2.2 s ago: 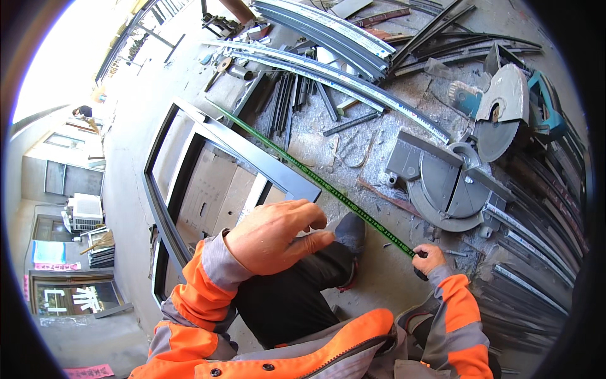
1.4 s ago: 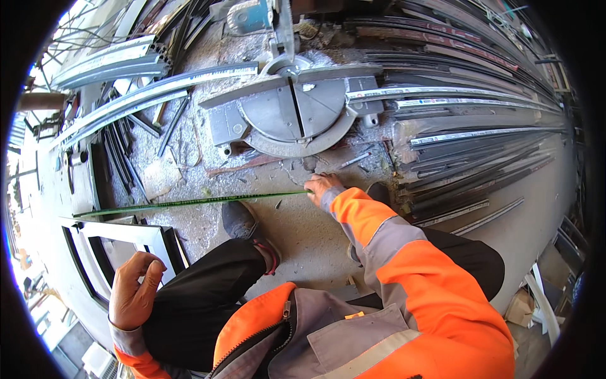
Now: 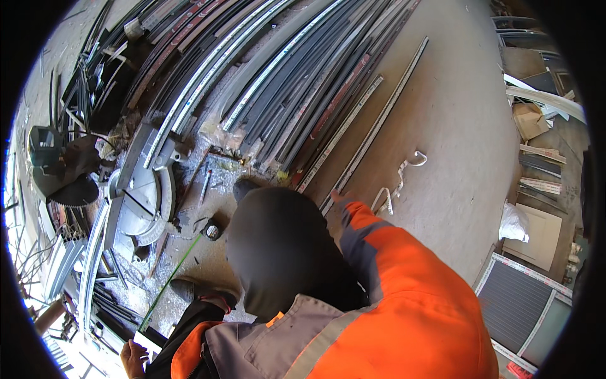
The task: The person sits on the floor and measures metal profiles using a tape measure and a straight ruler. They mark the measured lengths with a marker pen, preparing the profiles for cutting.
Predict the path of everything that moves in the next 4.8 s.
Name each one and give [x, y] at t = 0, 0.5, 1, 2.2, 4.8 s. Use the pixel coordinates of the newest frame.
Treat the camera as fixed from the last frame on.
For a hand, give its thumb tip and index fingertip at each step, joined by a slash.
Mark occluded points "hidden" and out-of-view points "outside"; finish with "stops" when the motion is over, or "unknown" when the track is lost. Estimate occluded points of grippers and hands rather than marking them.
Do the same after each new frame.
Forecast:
long metal profile with printed white film: [381, 121] [376, 122] [377, 109] [239, 146] hidden
left hand: [126, 339]/[136, 347] [121, 330]/[131, 339] [112, 314]/[119, 316] [130, 257]/[124, 242] [95, 280]/[96, 271]
right hand: [329, 190]/[348, 191] [324, 185]/[329, 187] [369, 105]/[365, 108] [335, 62]/[317, 67] unknown

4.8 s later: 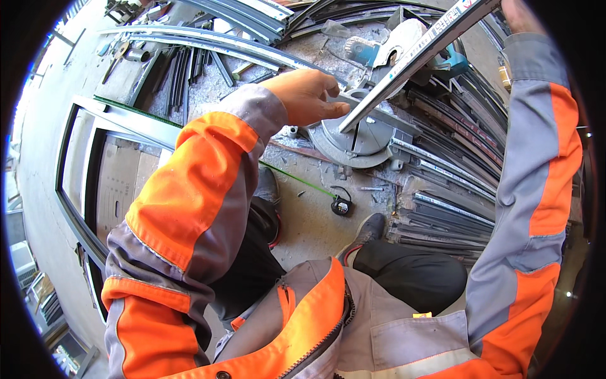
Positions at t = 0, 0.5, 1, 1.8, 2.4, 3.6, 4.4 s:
long metal profile with printed white film: hidden [439, 50] [399, 84] [294, 90] [290, 104] [283, 113] [263, 104]
left hand: [349, 111]/[329, 97] [373, 104]/[353, 72] [414, 108]/[399, 81] [233, 88]/[233, 77] [218, 100]/[219, 91] [236, 104]/[238, 96] [240, 103]/[242, 95]

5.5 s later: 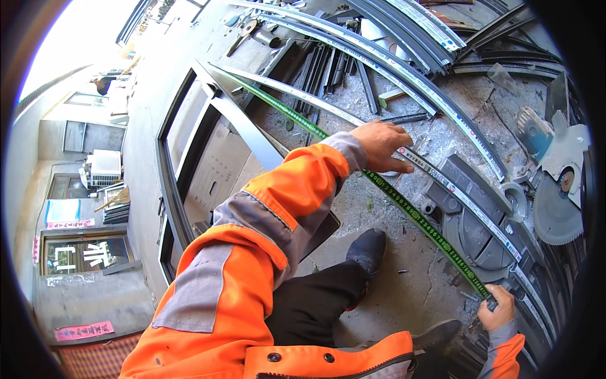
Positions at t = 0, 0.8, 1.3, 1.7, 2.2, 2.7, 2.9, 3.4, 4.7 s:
tape measure with black case and green blade: [492, 301] [532, 282] [532, 276] [530, 269] [529, 266] [528, 260] [528, 262] [525, 263] [517, 259]
long metal profile with printed white film: [393, 144] [389, 145] [387, 142] [393, 144] [392, 142] [396, 147] [417, 158] [427, 168] [445, 177]
left hand: [410, 172]/[408, 145] [407, 174]/[412, 165] [408, 167]/[412, 158] [406, 164]/[412, 154] [406, 162]/[410, 154] [397, 158]/[402, 149] [400, 160]/[406, 145] [395, 153]/[404, 142] [390, 150]/[400, 139]
right hand: [486, 303]/[488, 289] [528, 286]/[529, 272] [529, 280]/[531, 266] [526, 272]/[527, 259] [525, 268]/[526, 255] [519, 266]/[520, 251] [517, 264]/[520, 250] [514, 264]/[516, 253] [506, 253]/[516, 259]

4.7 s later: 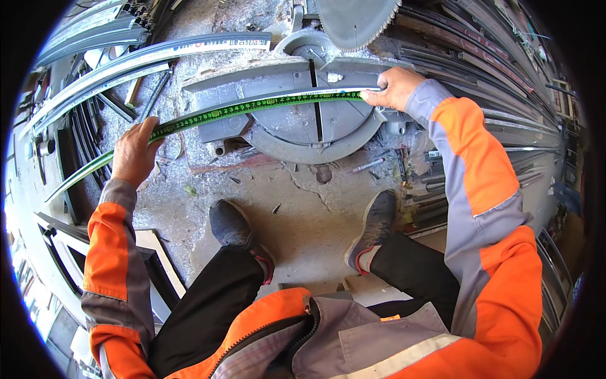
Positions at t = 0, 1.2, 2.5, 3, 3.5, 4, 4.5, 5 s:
long metal profile with printed white film: [213, 108] [207, 112] [207, 111] [204, 112] [200, 116] [199, 116] [193, 118] [198, 117]
left hand: [158, 139]/[155, 123] [158, 140]/[156, 124] [158, 140]/[155, 126] [158, 140]/[155, 126] [154, 143]/[150, 131] [161, 143]/[156, 122] [283, 144]/[272, 101] [301, 143]/[287, 99]

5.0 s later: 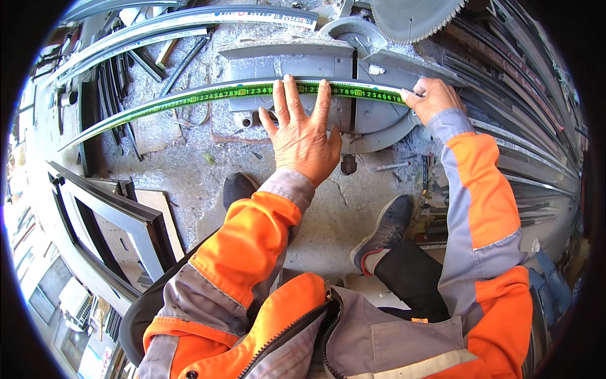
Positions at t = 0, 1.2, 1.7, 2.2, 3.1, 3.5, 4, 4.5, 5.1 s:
tape measure with black case and green blade: [418, 98] hidden [389, 153] [383, 154] hidden hidden [380, 158] stops
long metal profile with printed white film: [232, 83] hidden [252, 81] [243, 83] [235, 84] stops
white marker pen with red end: [391, 167] [391, 167] [404, 164] [426, 140] [348, 118] [349, 115] [350, 77] [339, 64] [336, 67]
right hand: [401, 96]/[418, 96] [402, 162]/[403, 169] [388, 159]/[389, 167] [419, 128]/[416, 128] [341, 127]/[349, 123] [349, 116]/[360, 125] [349, 80]/[352, 78] [335, 70]/[338, 68] [331, 73]/[335, 71]

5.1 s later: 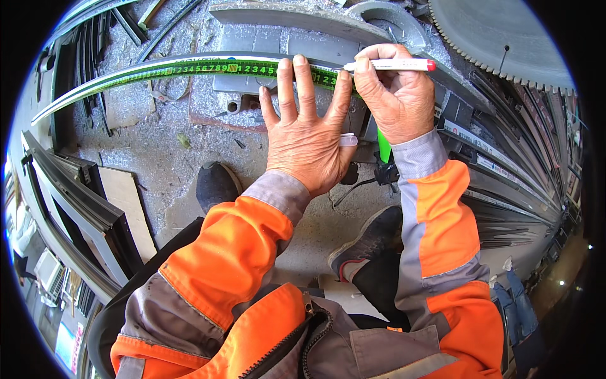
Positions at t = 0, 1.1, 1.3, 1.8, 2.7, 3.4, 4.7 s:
white marker pen with red end: [391, 65] [386, 64] [385, 65] [386, 64] [388, 63] [389, 63] [374, 130]
right hand: [355, 63]/[359, 62] [350, 64]/[355, 61] [350, 65]/[355, 60] [349, 64]/[355, 62] [351, 63]/[355, 59] [353, 62]/[356, 56] [349, 129]/[354, 130]

